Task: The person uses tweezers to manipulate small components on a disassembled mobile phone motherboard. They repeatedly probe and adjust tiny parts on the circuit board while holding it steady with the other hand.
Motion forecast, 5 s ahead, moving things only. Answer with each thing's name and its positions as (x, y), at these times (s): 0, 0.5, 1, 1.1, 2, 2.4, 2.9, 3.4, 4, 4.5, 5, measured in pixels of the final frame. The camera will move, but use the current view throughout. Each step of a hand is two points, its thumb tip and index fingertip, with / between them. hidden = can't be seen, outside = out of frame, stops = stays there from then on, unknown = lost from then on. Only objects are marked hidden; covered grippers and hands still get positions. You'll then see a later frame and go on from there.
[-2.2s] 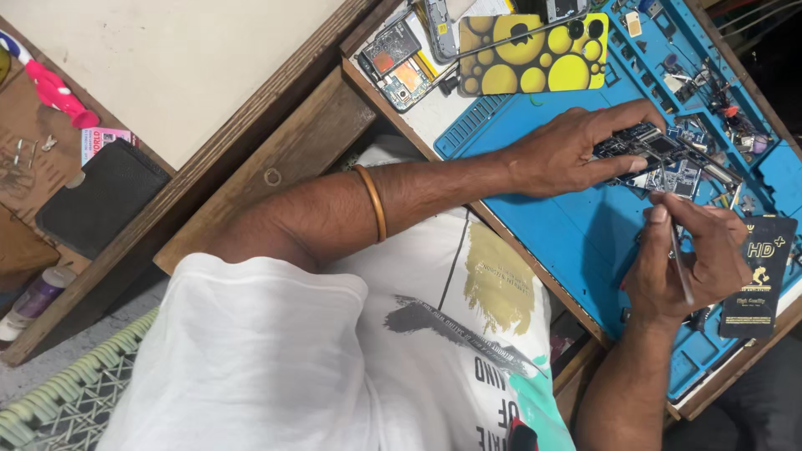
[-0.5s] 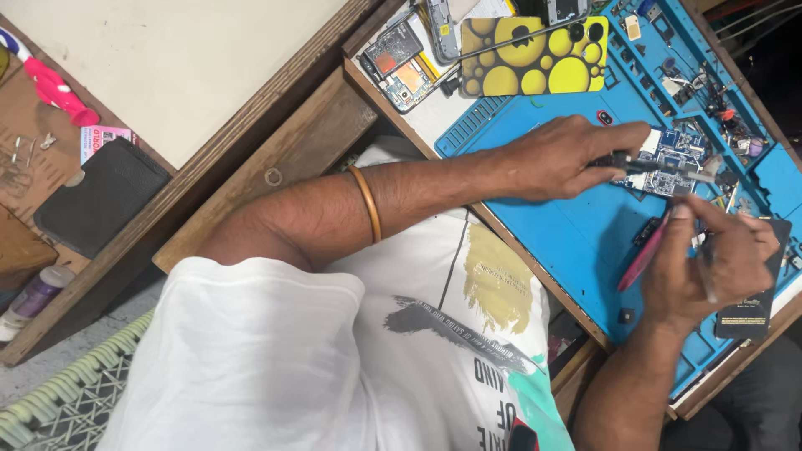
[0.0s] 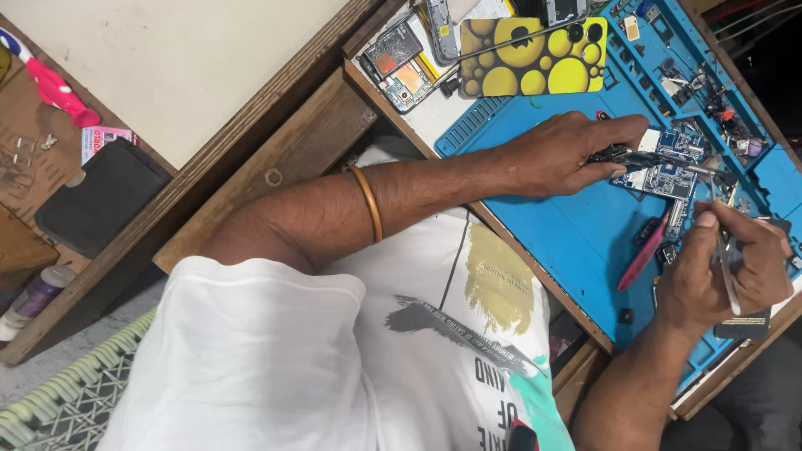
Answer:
blue circuit board with metal barrel: (639, 158) (638, 158) (639, 160) (639, 160) (645, 156) (643, 124) (643, 122) (646, 117) (660, 135) (655, 172) (640, 155)
silver metal tweezers: (723, 253) (705, 245) (717, 251) (718, 253) (760, 259) (723, 251) (684, 253) (686, 238) (650, 246) (643, 244) (644, 242)
left hand: (621, 174)/(639, 137) (622, 174)/(643, 142) (623, 176)/(639, 145) (623, 176)/(634, 148) (625, 176)/(630, 149) (641, 137)/(651, 108) (646, 125)/(656, 95) (636, 103)/(654, 73) (641, 146)/(653, 126) (636, 177)/(649, 150) (599, 175)/(642, 124)
right hand: (709, 221)/(709, 212) (695, 215)/(698, 204) (694, 224)/(700, 212) (694, 222)/(700, 210) (747, 216)/(754, 213) (719, 223)/(717, 206) (681, 225)/(680, 214) (678, 218)/(672, 206) (635, 214)/(642, 206) (618, 218)/(619, 209) (620, 220)/(622, 215)

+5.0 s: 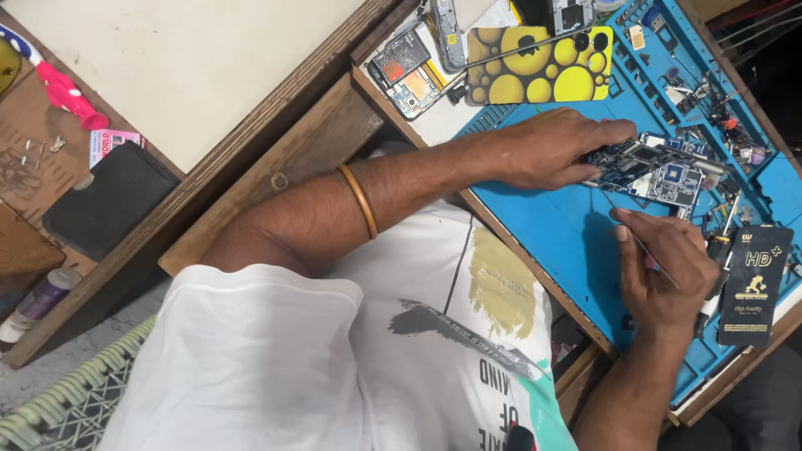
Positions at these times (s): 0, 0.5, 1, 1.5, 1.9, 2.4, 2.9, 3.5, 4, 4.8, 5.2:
blue circuit board with metal barrel: (637, 159) (637, 165) (630, 164) (631, 159) (631, 160) (630, 159) (624, 172) (624, 173) (641, 138) (639, 150) (636, 154)
silver metal tweezers: (642, 243) (628, 238) (648, 243) (641, 221) (630, 208) (623, 225) (652, 206) (645, 203) (635, 226) (712, 237) (716, 240)
left hand: (597, 178)/(638, 128) (588, 178)/(632, 141) (592, 179)/(638, 136) (603, 175)/(639, 126) (601, 181)/(642, 129) (589, 187)/(649, 118) (618, 163)/(637, 142) (619, 160)/(641, 142) (622, 132)/(638, 115) (613, 158)/(625, 140) (616, 163)/(623, 142)
right hand: (618, 222)/(620, 217) (607, 221)/(608, 215) (624, 226)/(626, 218) (629, 207)/(637, 190) (618, 203)/(628, 183) (613, 210)/(617, 195) (650, 204)/(655, 183) (644, 204)/(644, 188) (641, 220)/(631, 209) (715, 230)/(713, 208) (717, 235)/(720, 216)

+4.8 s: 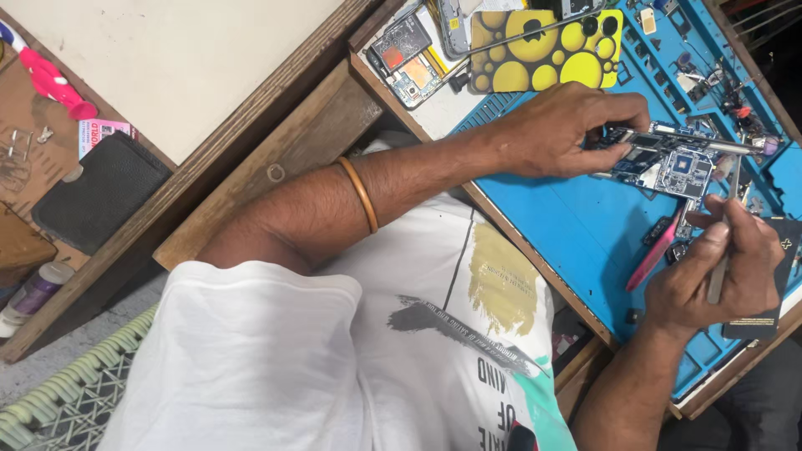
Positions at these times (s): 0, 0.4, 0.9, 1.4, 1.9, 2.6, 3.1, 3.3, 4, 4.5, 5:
blue circuit board with metal barrel: (652, 143) (647, 147) (645, 142) (644, 132) (630, 144) (630, 142) (633, 140) (631, 140) (637, 146) (639, 155) (637, 157)
silver metal tweezers: (724, 234) (728, 236) (750, 222) (692, 237) (664, 208) (663, 227) (633, 197) (671, 228) (680, 235) (673, 228) (667, 226)
left hand: (624, 151)/(637, 131) (626, 156)/(635, 133) (629, 153)/(636, 132) (636, 124)/(653, 97) (623, 137)/(640, 112) (626, 136)/(640, 107) (625, 135)/(643, 107) (624, 136)/(642, 109) (627, 150)/(645, 123) (625, 164)/(627, 141) (630, 168)/(624, 144)
right hand: (729, 227)/(728, 204) (730, 232)/(734, 212) (746, 230)/(748, 208) (683, 210)/(682, 198) (660, 199)/(658, 184) (649, 209)/(649, 190) (631, 204)/(624, 192) (662, 206)/(656, 188) (665, 208)/(659, 197) (661, 208)/(659, 199) (660, 204)/(656, 203)

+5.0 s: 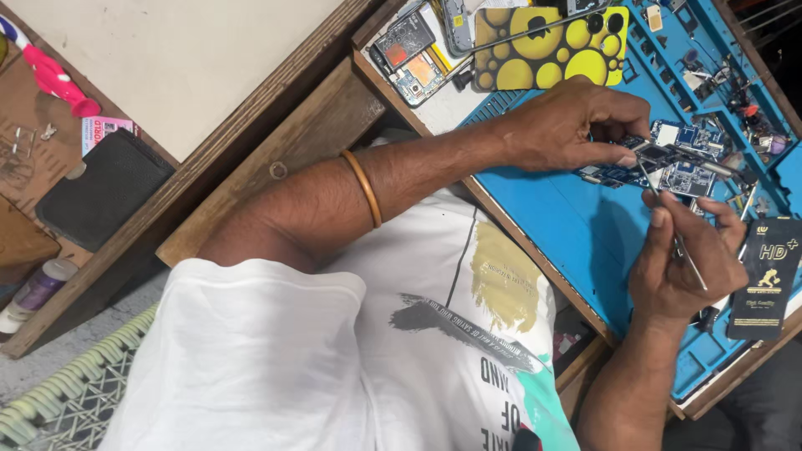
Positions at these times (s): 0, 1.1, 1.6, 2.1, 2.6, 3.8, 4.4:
blue circuit board with metal barrel: (642, 157) (636, 152) (641, 148) (640, 148) (654, 131) (652, 136) (645, 130)
silver metal tweezers: (672, 225) (714, 244) (687, 219) (683, 215) (672, 240) (729, 195) (687, 186)
left hand: (635, 167)/(628, 143) (630, 152)/(630, 125) (632, 143)/(638, 112) (634, 143)/(638, 110) (644, 125)/(645, 96) (647, 129)/(663, 90) (630, 126)/(631, 96)
right hand: (665, 203)/(661, 203) (698, 200)/(694, 196) (675, 193)/(680, 181) (674, 197)/(676, 185) (643, 218)/(644, 206) (703, 142)/(695, 154) (666, 150)/(677, 145)

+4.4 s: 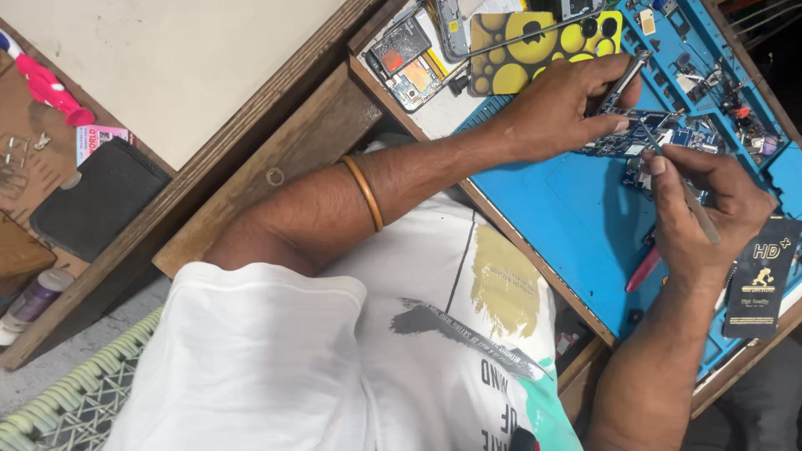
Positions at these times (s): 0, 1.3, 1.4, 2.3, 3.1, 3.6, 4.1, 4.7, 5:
blue circuit board with metal barrel: (639, 133) (595, 206) (598, 205) (642, 159) (681, 137) (746, 127) (727, 121) (704, 135) (735, 122)
silver metal tweezers: (682, 188) (647, 247) (643, 242) (680, 211) (745, 184) (790, 221) (778, 214) stops
left hand: (624, 129)/(625, 100) (572, 217)/(579, 198) (585, 208)/(584, 189) (606, 192)/(676, 87) (661, 189)/(712, 47) (683, 136)/(769, 58) (680, 109)/(718, 70) (717, 108)/(741, 75) (697, 135)/(720, 58)
right hand: (660, 153)/(670, 148) (636, 209)/(635, 204) (626, 208)/(628, 204) (676, 165)/(671, 165) (739, 144)/(728, 150) (736, 184)/(735, 183) (732, 179)/(736, 175) (726, 172)/(723, 170) (741, 165)/(738, 164)

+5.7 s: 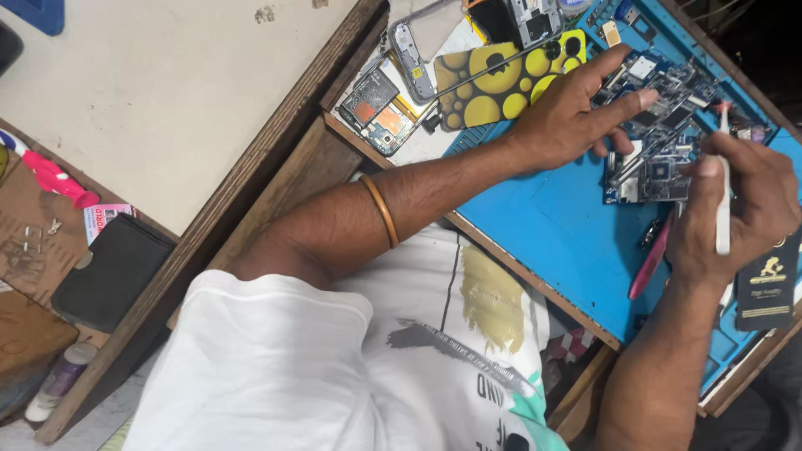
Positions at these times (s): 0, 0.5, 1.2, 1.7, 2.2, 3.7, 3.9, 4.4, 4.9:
blue circuit board with metal barrel: (662, 100) (656, 128) (652, 130) (653, 121) (647, 119) (686, 90) (689, 88) stops
silver metal tweezers: (723, 179) (718, 168) (705, 171) (706, 168) (701, 198) (705, 168) (699, 165) (704, 163) (709, 163)
left hand: (651, 102)/(635, 45) (656, 132)/(665, 73) (653, 137)/(660, 78) (652, 122)/(658, 65) (651, 127)/(655, 56) (636, 101)/(652, 63) (636, 103)/(643, 72) (639, 115)/(661, 56) (638, 112)/(661, 57)
right hand: (707, 162)/(708, 143) (702, 158)/(710, 143) (687, 162)/(692, 161) (692, 169)/(701, 150) (664, 155)/(662, 160) (659, 150)/(695, 119) (644, 156)/(700, 112) (650, 158)/(708, 110) (661, 160)/(710, 110)

